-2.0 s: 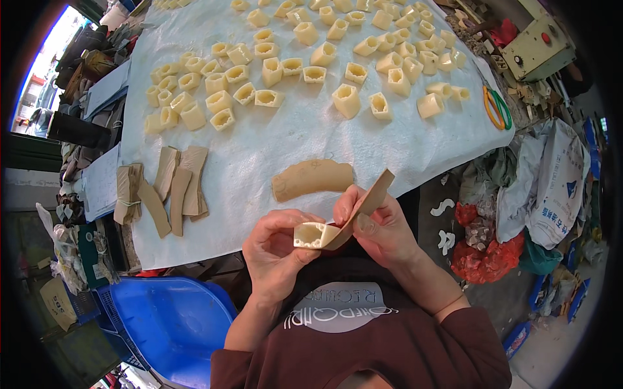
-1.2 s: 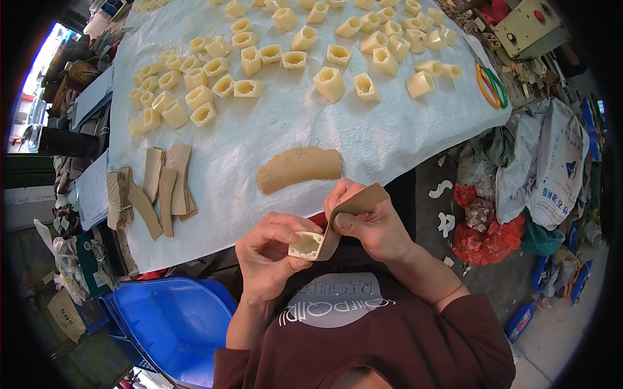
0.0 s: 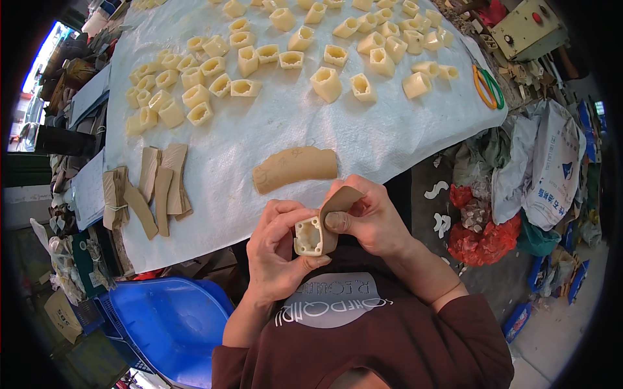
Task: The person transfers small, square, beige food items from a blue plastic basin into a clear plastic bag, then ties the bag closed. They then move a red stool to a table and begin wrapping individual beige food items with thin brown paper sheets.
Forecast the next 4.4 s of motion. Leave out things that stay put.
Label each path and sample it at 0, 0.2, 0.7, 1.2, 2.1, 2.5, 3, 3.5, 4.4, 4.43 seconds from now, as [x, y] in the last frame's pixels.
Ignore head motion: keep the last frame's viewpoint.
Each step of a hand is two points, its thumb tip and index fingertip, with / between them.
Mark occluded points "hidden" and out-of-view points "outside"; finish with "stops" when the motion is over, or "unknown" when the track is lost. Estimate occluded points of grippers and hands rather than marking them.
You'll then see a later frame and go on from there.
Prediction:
cream hollow square block: [311, 236] [315, 233] [310, 222] [312, 218] [313, 218] [312, 215] [318, 220] [319, 222] [310, 204] [310, 204]
brown wrapping strip: [334, 212] [338, 208] [339, 207] [334, 209] [315, 218] [315, 216] [319, 222] [318, 224] [313, 206] [313, 205]
left hand: [333, 259]/[316, 212] [334, 250]/[315, 201] [326, 235]/[301, 209] [337, 233]/[305, 194] [332, 228]/[313, 197] [339, 233]/[306, 203] [344, 239]/[306, 214] [345, 237]/[303, 219] [330, 209]/[303, 206] [329, 209]/[302, 205]
right hand: [327, 221]/[335, 209] [329, 219]/[338, 206] [341, 208]/[343, 203] [332, 215]/[341, 203] [320, 239]/[337, 220] [327, 234]/[341, 216] [339, 216]/[332, 186] [338, 208]/[319, 183] [321, 216]/[310, 188] [319, 220]/[310, 187]

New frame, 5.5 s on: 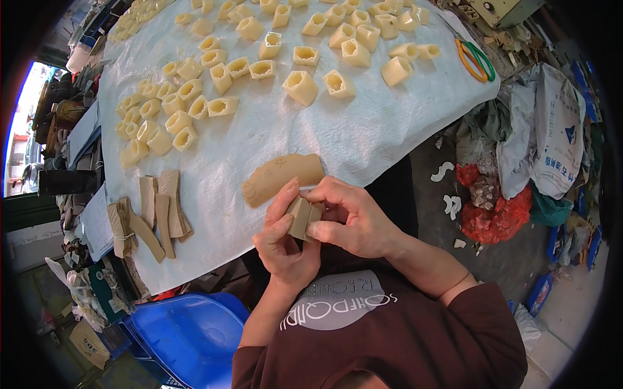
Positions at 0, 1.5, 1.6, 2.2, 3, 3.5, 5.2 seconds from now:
left hand: [323, 219]/[289, 220] [307, 235]/[286, 205] [305, 239]/[288, 205] [308, 249]/[310, 192] [318, 258]/[317, 186] [300, 235]/[311, 204] [288, 211]/[296, 178]
right hand: [315, 229]/[300, 202] [318, 210]/[305, 193] [323, 198]/[301, 184] [307, 243]/[291, 209] [315, 233]/[296, 212] [315, 231]/[294, 209] [302, 237]/[295, 203]

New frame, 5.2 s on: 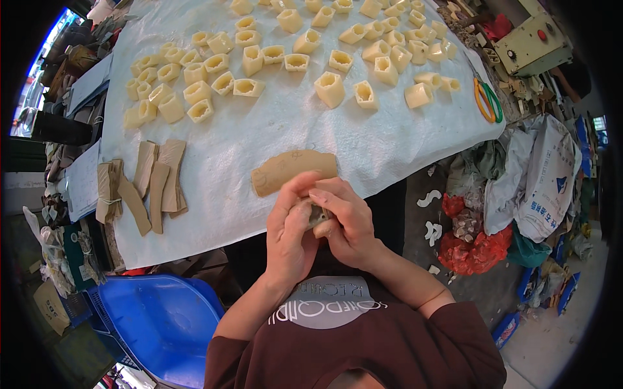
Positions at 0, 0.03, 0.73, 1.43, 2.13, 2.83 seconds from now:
cream hollow square block: [316, 214] [317, 213] [319, 191] [319, 203] [318, 197] [336, 239]
brown wrapping strip: [316, 211] [317, 211] [331, 187] [320, 192] [316, 185] [338, 244]
left hand: [300, 204]/[312, 174] [297, 202]/[308, 171] [321, 209]/[308, 163] [303, 204]/[321, 181] [310, 201]/[316, 179] [328, 238]/[343, 213]
right hand: [310, 232]/[311, 197] [309, 229]/[311, 195] [340, 201]/[328, 171] [332, 207]/[327, 191] [330, 203]/[325, 185] [332, 215]/[329, 227]

